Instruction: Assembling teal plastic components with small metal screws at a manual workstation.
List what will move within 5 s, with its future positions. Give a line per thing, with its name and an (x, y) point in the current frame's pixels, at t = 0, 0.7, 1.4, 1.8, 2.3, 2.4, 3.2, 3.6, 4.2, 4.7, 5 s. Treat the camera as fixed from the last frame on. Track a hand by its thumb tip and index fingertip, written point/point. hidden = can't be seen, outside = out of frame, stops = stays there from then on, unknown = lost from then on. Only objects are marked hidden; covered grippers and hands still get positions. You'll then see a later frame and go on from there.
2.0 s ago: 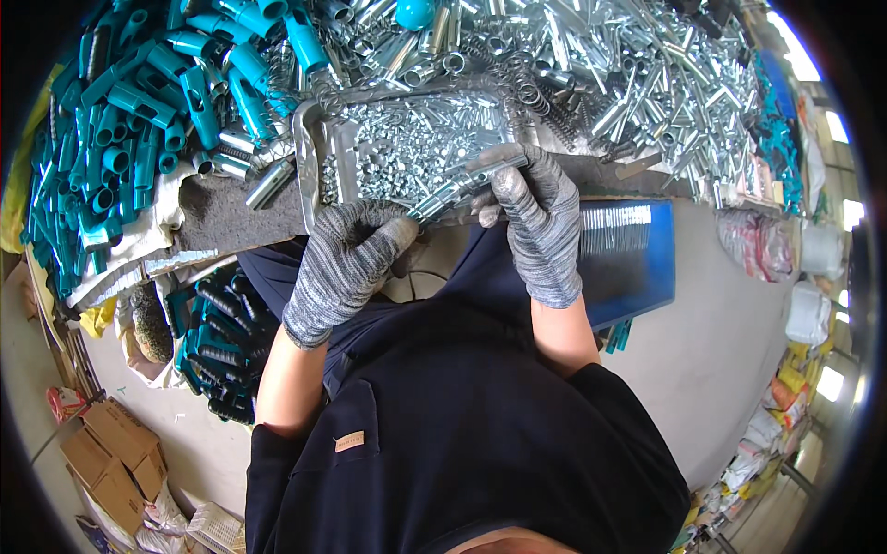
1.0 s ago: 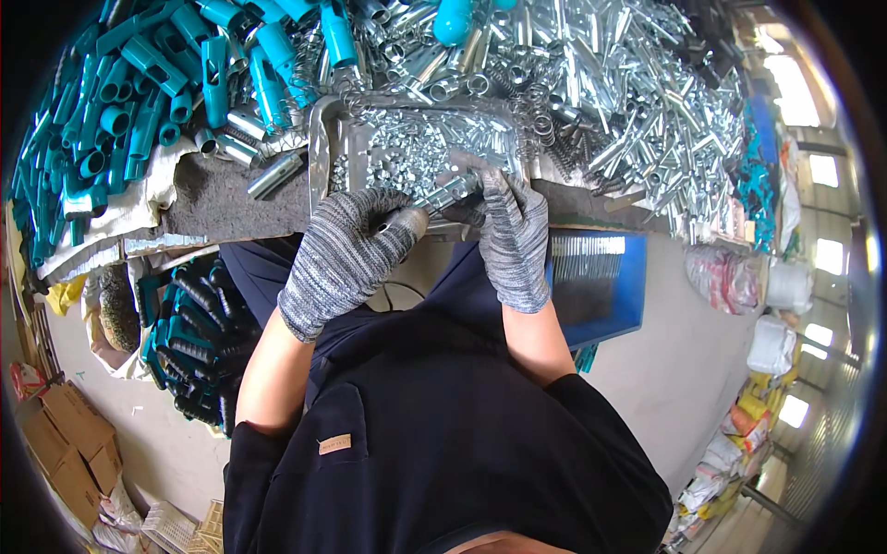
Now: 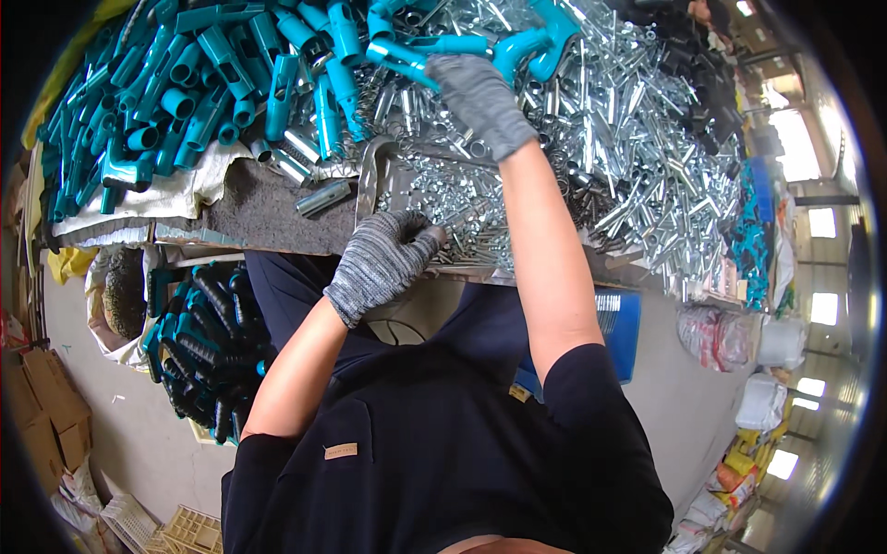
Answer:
steel inner tube assembly: (452, 220) (456, 235) hidden hidden hidden hidden hidden hidden (508, 261) (500, 303) (499, 305)
teal slotted sleeve: (405, 64) (571, 221) (476, 269) (450, 261) (418, 216) (419, 216) (443, 211) (476, 215) (565, 217) (513, 224) (505, 226)
left hand: (440, 233)/(427, 237) (438, 248)/(431, 254) (422, 251)/(413, 261) (442, 287)/(432, 263) (416, 246)/(405, 234) (419, 246)/(406, 232) (433, 247)/(407, 202) (470, 248)/(453, 201) (441, 231)/(442, 218) (430, 215)/(423, 206) (428, 221)/(424, 208)
right hand: (419, 77)/(431, 72) (583, 210)/(572, 191) (519, 245)/(490, 248) (497, 247)/(479, 240) (462, 231)/(473, 225) (472, 225)/(478, 217) (451, 231)/(453, 218) (486, 218)/(468, 196) (587, 219)/(550, 198) (534, 227)/(492, 210) (524, 229)/(490, 215)

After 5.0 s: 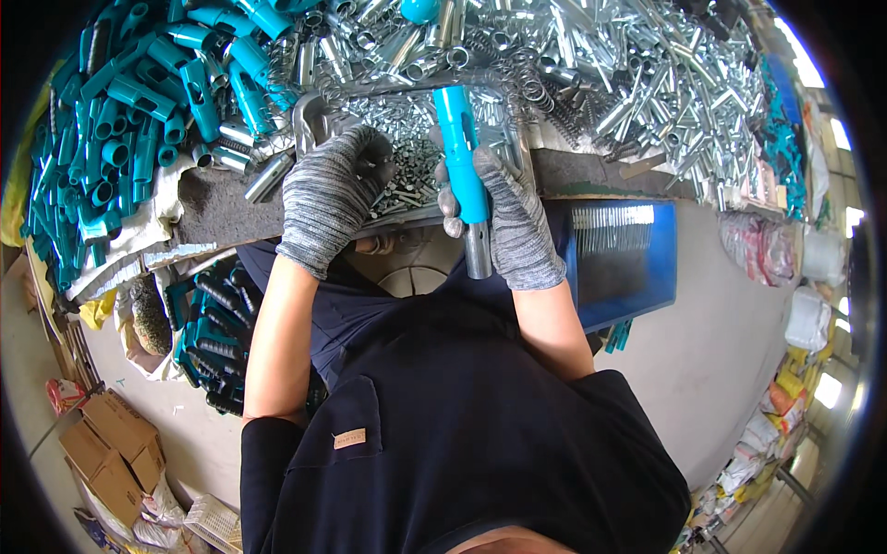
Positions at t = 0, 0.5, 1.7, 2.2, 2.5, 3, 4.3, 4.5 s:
teal slotted sleeve: (462, 152) (441, 158) (466, 155) (467, 151) (466, 151) (470, 154) (575, 153) (576, 151)
left hand: (386, 167)/(378, 154) (439, 172)/(411, 158) (406, 166)/(400, 148) (424, 160)/(422, 145) (452, 157)/(451, 147) (462, 151)/(449, 154) unknown
right hand: (488, 151)/(447, 143) (465, 160)/(438, 165) (499, 141)/(435, 141) (504, 143)/(443, 147) (499, 137)/(443, 157) (508, 140)/(429, 139) (593, 162)/(560, 148) (597, 159)/(554, 150)

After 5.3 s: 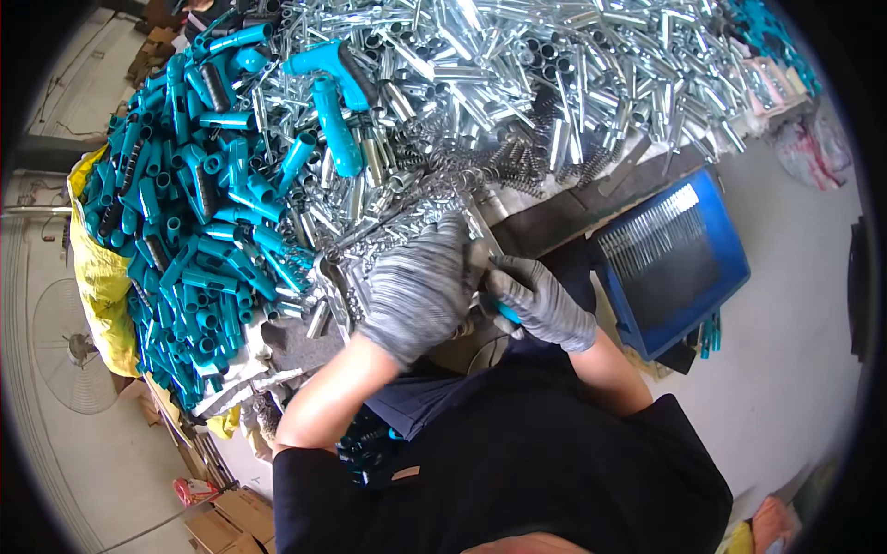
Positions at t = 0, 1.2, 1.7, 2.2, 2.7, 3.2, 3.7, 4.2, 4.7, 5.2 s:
steel inner tube assembly: hidden hidden hidden hidden hidden hidden (526, 379) (535, 363) (543, 348) hidden
teal slotted sleeve: (504, 310) (535, 226) (532, 232) (531, 226) (537, 235) (521, 277) (494, 337) (517, 377) (504, 306) (474, 344)
black grip sleeve: (475, 281) (523, 181) (522, 187) (527, 184) (529, 189) (484, 251) (463, 292) (491, 345) (465, 259) (431, 314)
teal pistol-grip handle: (335, 65) (335, 65) (335, 65) (308, 63) (398, 55) (390, 193) (383, 227) (389, 293) (377, 215) (346, 274)
left hand: (484, 249)/(468, 234) (488, 130)/(475, 118) (524, 149)/(482, 158) (376, 72)/(337, 16) (405, 80)/(372, 52) (377, 203)/(372, 186) (362, 213)/(366, 142) (264, 204)/(343, 164) (296, 178)/(364, 153) (308, 184)/(366, 159)
right hand: (498, 277)/(477, 278) (535, 193)/(520, 194) (522, 203)/(519, 197) (532, 194)/(522, 191) (531, 205)/(524, 202) (479, 277)/(491, 231) (486, 290)/(457, 323) (511, 350)/(452, 365) (491, 284)/(458, 294) (461, 318)/(459, 321)

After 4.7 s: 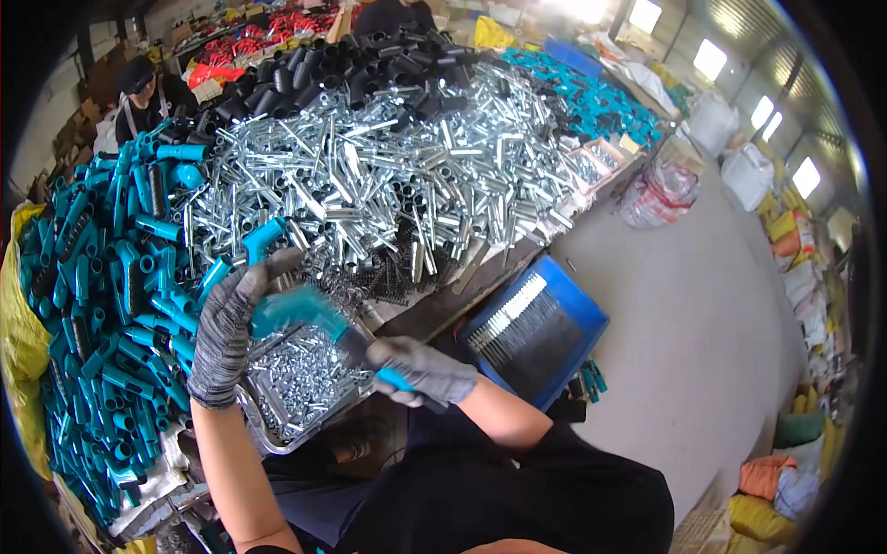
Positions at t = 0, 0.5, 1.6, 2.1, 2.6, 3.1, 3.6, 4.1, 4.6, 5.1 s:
steel inner tube assembly: (432, 403) hidden hidden (343, 388) (343, 394) (345, 380) (348, 392) (354, 392) (353, 394) (351, 404)
teal slotted sleeve: (394, 378) (377, 414) (399, 353) (387, 374) (390, 382) (387, 366) (393, 373) stops
black grip sleeve: (358, 348) (338, 396) (399, 317) (426, 365) (431, 372) (420, 355) (425, 356) (426, 350) (419, 347) (432, 340)
teal pistol-grip handle: (297, 310) (272, 359) (353, 225) (450, 379) (464, 385) (437, 360) (444, 354) (444, 348) (437, 341) (488, 304)
steel nozzle fitting: hidden hidden hidden hidden hidden (295, 404) (315, 407) (312, 416) (320, 416) (328, 420)
left hand: (250, 273)/(286, 267) (252, 282)/(285, 273) (226, 344)/(212, 323) (190, 379)/(187, 375) (191, 385)/(187, 383) (265, 412)/(276, 412) (309, 411)/(310, 413) (320, 414)/(301, 382) (335, 422)/(310, 385) (330, 425)/(323, 420)
right hand: (380, 358)/(356, 380) (363, 389)/(361, 403) (376, 375)/(380, 375) (371, 380)/(350, 371) (364, 394)/(346, 372) (351, 389)/(342, 365) (358, 395)/(346, 376) (362, 395)/(351, 377) (363, 389)/(351, 379) (360, 398)/(348, 388)

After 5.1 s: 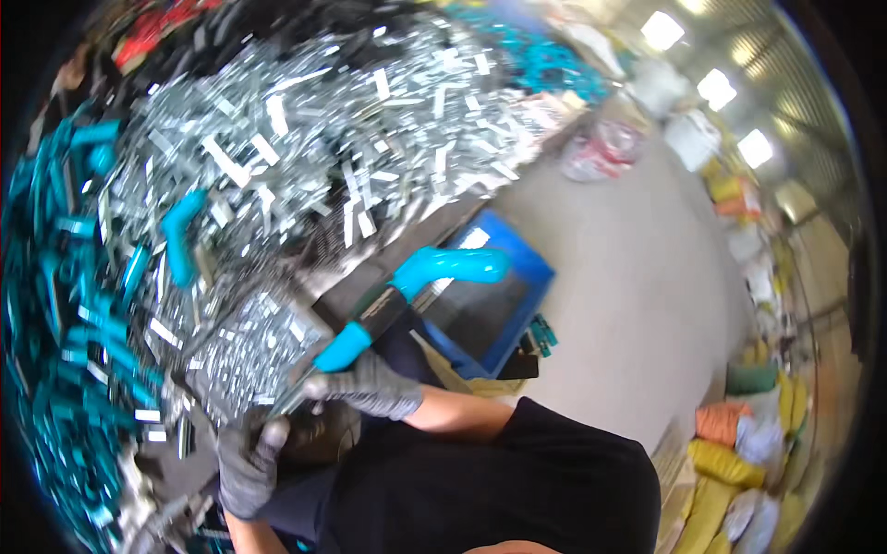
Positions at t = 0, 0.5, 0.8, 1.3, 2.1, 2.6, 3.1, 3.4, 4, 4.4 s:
steel inner tube assembly: (298, 392) (323, 408) hidden hidden hidden hidden hidden hidden hidden hidden
teal slotted sleeve: (344, 348) (337, 364) (342, 415) hidden hidden hidden hidden hidden hidden hidden
black grip sleeve: (381, 310) (358, 316) (358, 411) hidden hidden hidden hidden hidden hidden hidden
teal pistol-grip handle: (443, 266) (423, 233) (406, 430) (347, 385) hidden hidden hidden hidden hidden hidden
left hand: (279, 420)/(271, 413) (328, 411)/(322, 392) (341, 414)/(344, 405) (309, 397)/(307, 394) (304, 388)/(304, 382) (312, 391)/(312, 383) (320, 398)/(321, 386) (332, 401)/(332, 388) (361, 444)/(362, 418) (360, 416)/(360, 396)
right hand: (306, 388)/(292, 374) (308, 401)/(314, 391) (365, 402)/(350, 393) (354, 402)/(360, 386) (340, 418)/(336, 407) (340, 425)/(324, 405) (328, 428)/(319, 411) (309, 396)/(305, 385) (311, 433)/(316, 423) (312, 422)/(312, 409)

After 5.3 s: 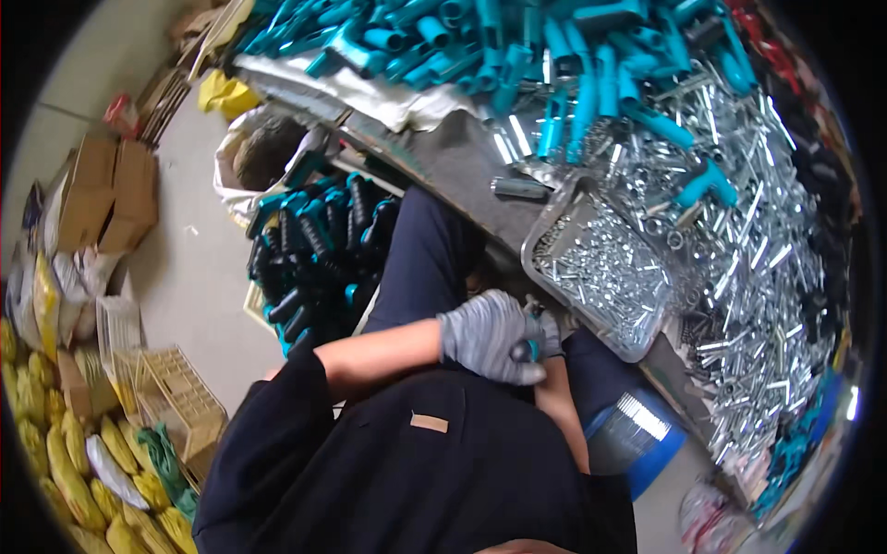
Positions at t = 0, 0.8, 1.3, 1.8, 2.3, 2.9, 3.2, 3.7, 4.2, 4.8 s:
teal pistol-grip handle: (527, 352) (291, 303) (280, 348) hidden hidden hidden hidden hidden hidden hidden
steel plunger rod: hidden hidden hidden hidden hidden hidden hidden (738, 223) (731, 297) (629, 322)
short steel tube: hidden hidden hidden hidden hidden hidden hidden hidden (608, 268) (595, 321)
left hand: (528, 358)/(525, 340) (302, 244)/(304, 266) (274, 280)/(279, 298) (316, 335)/(308, 335) (305, 306)/(274, 285) (529, 239)/(526, 187) (535, 235)/(535, 193) (558, 246)/(560, 207) (617, 285)/(617, 276) (598, 346)/(602, 311)
right hand: (539, 330)/(532, 318) (532, 304)/(514, 297) (531, 305)/(513, 299) (516, 297)/(502, 296) (512, 291)/(500, 290) (708, 275)/(711, 257) (717, 164)/(725, 155) (746, 240)/(747, 228) (704, 353)/(684, 319) (625, 338)/(614, 284)

